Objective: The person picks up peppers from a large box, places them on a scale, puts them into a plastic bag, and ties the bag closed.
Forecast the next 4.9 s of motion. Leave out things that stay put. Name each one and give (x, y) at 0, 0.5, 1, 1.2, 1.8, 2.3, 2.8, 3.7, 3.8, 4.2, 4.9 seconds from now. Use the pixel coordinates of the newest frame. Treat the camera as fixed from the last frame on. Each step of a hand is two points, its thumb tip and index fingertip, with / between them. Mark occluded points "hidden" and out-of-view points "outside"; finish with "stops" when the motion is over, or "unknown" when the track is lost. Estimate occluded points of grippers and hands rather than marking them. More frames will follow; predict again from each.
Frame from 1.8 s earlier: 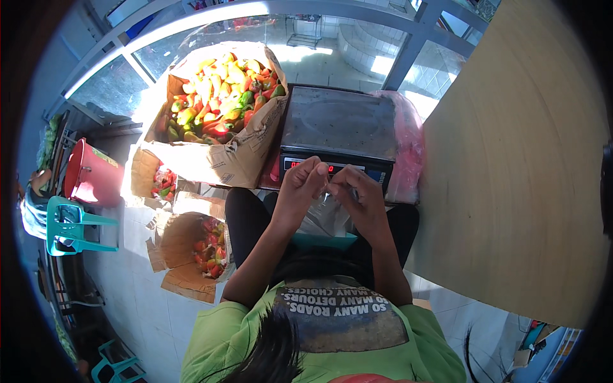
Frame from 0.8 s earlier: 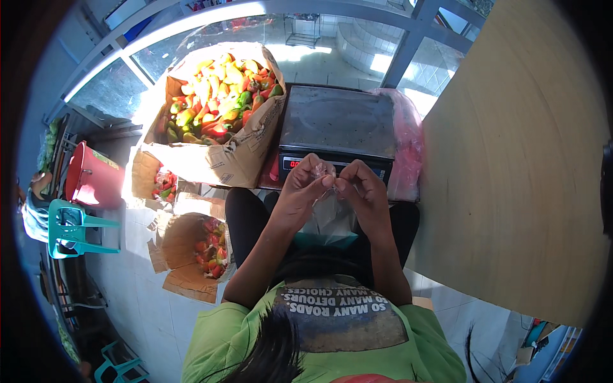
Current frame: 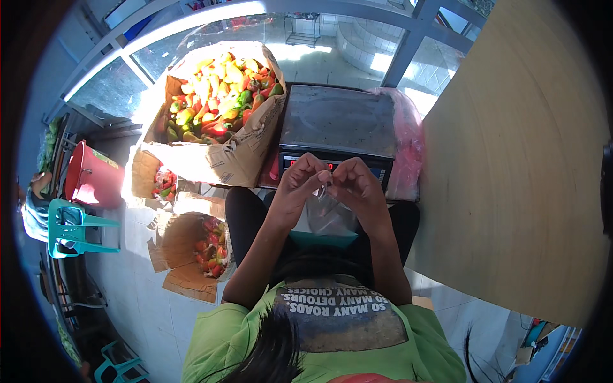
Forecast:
clear plastic bag: (328, 211) (327, 208) (330, 212) (336, 212) (348, 206) (352, 199) (334, 200) (338, 204) (336, 209) (340, 190) (338, 194)
left hand: (326, 171)/(324, 174) (330, 175)/(326, 179) (328, 175)/(329, 181) (326, 174)/(331, 182) (341, 191)/(342, 198) (323, 171)/(334, 176) (311, 167)/(322, 165) (331, 174)/(343, 175) (331, 195)/(342, 195) (305, 164)/(320, 162) (313, 171)/(319, 176)
right hand: (331, 187)/(338, 175) (341, 179)/(343, 176) (336, 194)/(339, 184) (339, 204)/(345, 201) (369, 172)/(363, 179) (370, 163)/(363, 164) (348, 200)/(343, 199) (383, 155)/(369, 165) (385, 164)/(379, 182) (361, 182)/(351, 188) (377, 180)/(368, 171)

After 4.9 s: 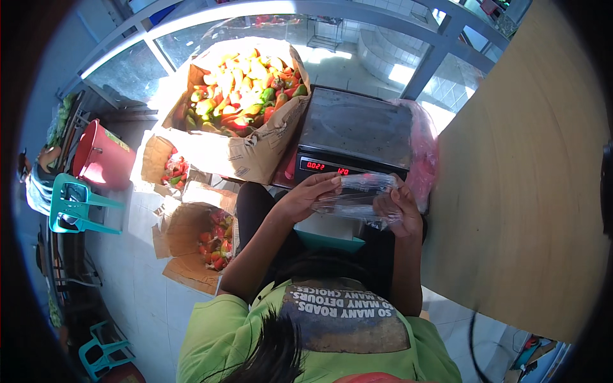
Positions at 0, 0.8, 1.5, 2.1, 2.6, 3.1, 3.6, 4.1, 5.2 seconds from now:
clear plastic bag: (354, 199) (360, 195) (361, 194) (365, 195) (373, 197) (371, 193) stops
left hand: (332, 174)/(338, 180) (254, 96)/(245, 91) (245, 96)/(243, 97) (259, 68)/(243, 62) (272, 66)/(255, 64) (286, 80)/(270, 64) (279, 79)/(270, 71) (249, 61)/(247, 61) (284, 83)/(269, 72)
right hand: (394, 189)/(385, 179) (390, 192)/(388, 191) (393, 192)/(389, 192) (395, 191)/(392, 192) (402, 197)/(398, 196) stops

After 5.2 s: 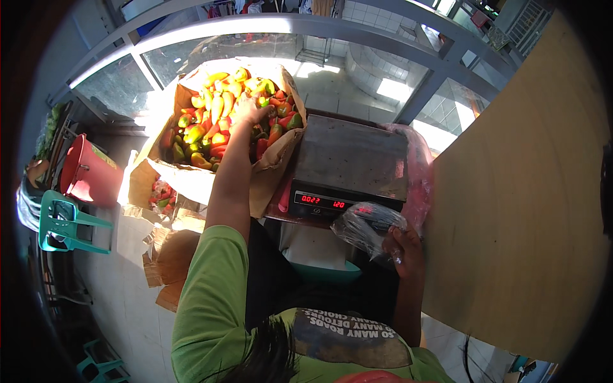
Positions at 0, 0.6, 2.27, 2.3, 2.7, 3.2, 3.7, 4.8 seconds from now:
clear plastic bag: (368, 228) (383, 226) (395, 225) (395, 225) (406, 227) (410, 230) (408, 229) (412, 233)
green pepper: hidden (262, 99) (354, 167) (354, 166) (364, 161) stops
orange pepper: hidden (273, 90) (356, 153) (355, 153) (362, 149) (365, 154) stops
red pepper: hidden (285, 81) (341, 147) (342, 146) (347, 145) (346, 153) stops
left hand: (274, 106)/(259, 93) (263, 72)/(279, 77) (344, 160)/(343, 148) (346, 163)/(345, 148) (362, 169)/(352, 144) (299, 138)/(297, 128) (245, 151)/(237, 129) (333, 141)/(321, 136)
right hand: (396, 228)/(392, 228) (412, 233)/(407, 228) (421, 233)/(417, 223) (421, 233)/(417, 222) (432, 236)/(427, 227) (438, 236)/(433, 233) (436, 235)/(432, 232) (438, 244)/(435, 237)

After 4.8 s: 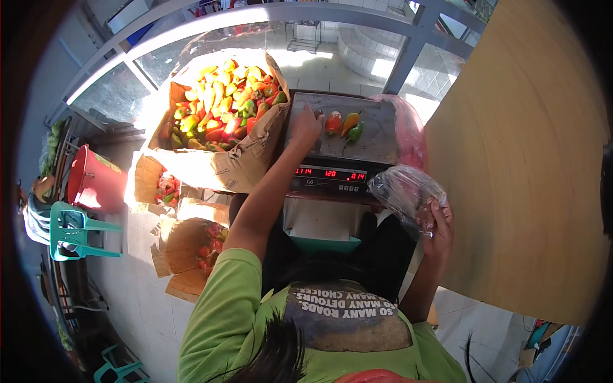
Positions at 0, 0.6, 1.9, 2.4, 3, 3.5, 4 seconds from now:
clear plastic bag: (407, 194) (413, 194) (415, 193) (418, 196) (416, 196) (345, 222) (309, 196)
green-orange pepper: hidden hidden (261, 76) (302, 93) (346, 116) (342, 121) (342, 121)
left hand: (323, 116)/(312, 113) (320, 119)/(309, 112) (272, 83)/(266, 74) (350, 124)/(346, 108) (352, 122)/(346, 103) (345, 216)/(363, 195) (300, 200)/(294, 194)
right hand: (435, 203)/(431, 197) (442, 200)/(437, 197) (441, 195)/(437, 195) (444, 202)/(439, 201) (443, 202)/(438, 199) (352, 229)/(344, 214) (353, 137)/(348, 120)

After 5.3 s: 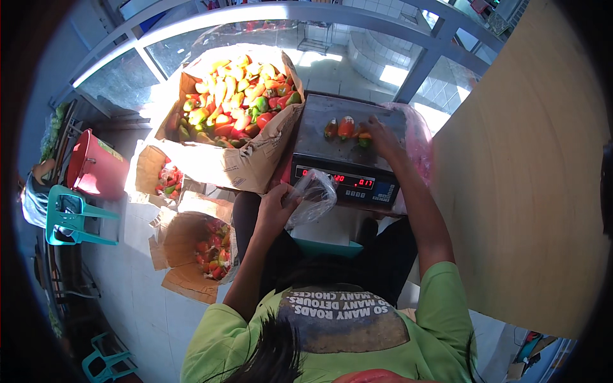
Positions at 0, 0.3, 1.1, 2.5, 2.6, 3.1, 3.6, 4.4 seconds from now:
orange pepper: (364, 135) (371, 131) (340, 181) hidden hidden hidden hidden hidden
red pepper: (346, 128) (346, 128) (346, 128) (346, 128) (346, 128) (346, 128) (344, 149) (340, 193)
small brownish-red pepper: (330, 129) (330, 129) (330, 129) (330, 129) (330, 129) (330, 129) (326, 127) (349, 188)
left hand: (299, 200)/(292, 195) (303, 197)/(295, 191) (309, 188)/(304, 180) (298, 182)/(302, 181) (302, 183)/(305, 182) (283, 173)/(295, 172) (285, 180)/(296, 182) (305, 177)/(313, 182)
right hand: (370, 132)/(362, 124) (372, 134)/(368, 126) (338, 193)/(339, 174) (312, 187)/(316, 184) (311, 187)/(312, 185) (327, 175)/(324, 175) (318, 130)/(333, 111) (368, 200)/(347, 169)

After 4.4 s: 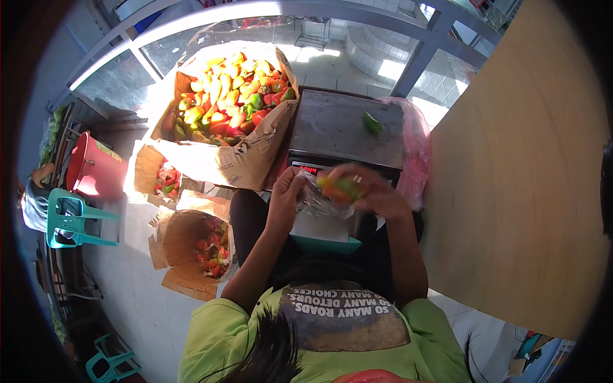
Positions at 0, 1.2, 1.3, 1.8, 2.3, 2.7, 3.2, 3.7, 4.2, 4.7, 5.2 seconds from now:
clear plastic bag: (320, 199) (311, 184) (306, 185) (302, 191) (311, 182) (320, 187) (304, 175) (319, 175) (314, 162) (330, 173) (322, 167)
green pepper: (372, 123) (372, 123) (372, 123) (351, 135) (363, 128) (327, 182) (300, 199) (308, 193) (293, 190) (334, 200) (328, 199)
left hand: (301, 173)/(310, 178) (289, 160)/(293, 167) (293, 161)/(295, 169) (282, 161)/(294, 154) (289, 150)/(303, 152) (303, 153)/(310, 160) (284, 141)/(296, 151) (284, 134)/(290, 135) (295, 130)/(318, 129) (324, 121)/(334, 119) (305, 156)/(301, 116)
right hand: (364, 196)/(343, 165) (333, 189)/(338, 181) (328, 179)/(335, 171) (359, 138)/(350, 127) (380, 131)/(375, 119) (336, 187)/(334, 171) (332, 192)/(332, 182) (329, 168)/(327, 157) (361, 149)/(368, 142) (365, 144)/(366, 137) (339, 152)/(339, 138)

